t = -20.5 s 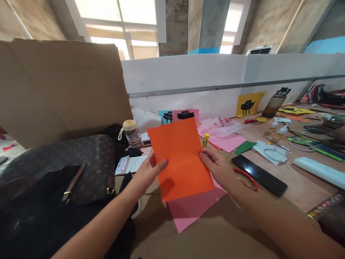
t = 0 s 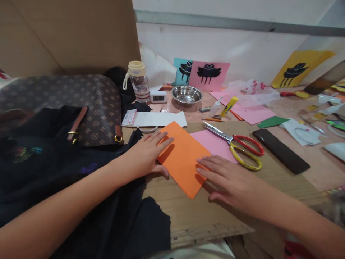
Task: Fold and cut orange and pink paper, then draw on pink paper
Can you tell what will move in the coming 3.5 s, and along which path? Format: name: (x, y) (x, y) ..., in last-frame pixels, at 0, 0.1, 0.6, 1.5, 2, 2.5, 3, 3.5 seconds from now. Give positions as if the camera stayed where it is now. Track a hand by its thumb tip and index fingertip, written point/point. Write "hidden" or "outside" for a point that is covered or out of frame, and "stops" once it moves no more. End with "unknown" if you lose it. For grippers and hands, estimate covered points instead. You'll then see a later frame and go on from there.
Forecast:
orange paper: (183, 158) (184, 159) (194, 165) (194, 163) (190, 164) (189, 163) (191, 164) (193, 165)
left hand: (168, 176)/(171, 140) (166, 165)/(163, 132) (158, 153)/(165, 143) (162, 147)/(167, 141) (207, 170)/(209, 150) (208, 171)/(209, 149) stops
right hand: (212, 195)/(200, 173) (210, 200)/(197, 176) (220, 200)/(208, 180) (214, 205)/(205, 187) (220, 205)/(209, 188) (227, 187)/(222, 167) (239, 165)/(235, 164) (214, 159)/(212, 150)

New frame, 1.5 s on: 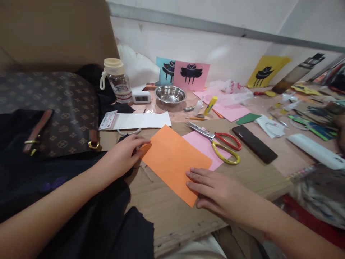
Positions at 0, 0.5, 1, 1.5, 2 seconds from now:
left hand: (144, 150)/(150, 142) (191, 168)/(192, 148) stops
right hand: (197, 203)/(188, 186) (202, 203)/(192, 187) (209, 182)/(205, 163) (218, 160)/(216, 159) (197, 157)/(195, 148)

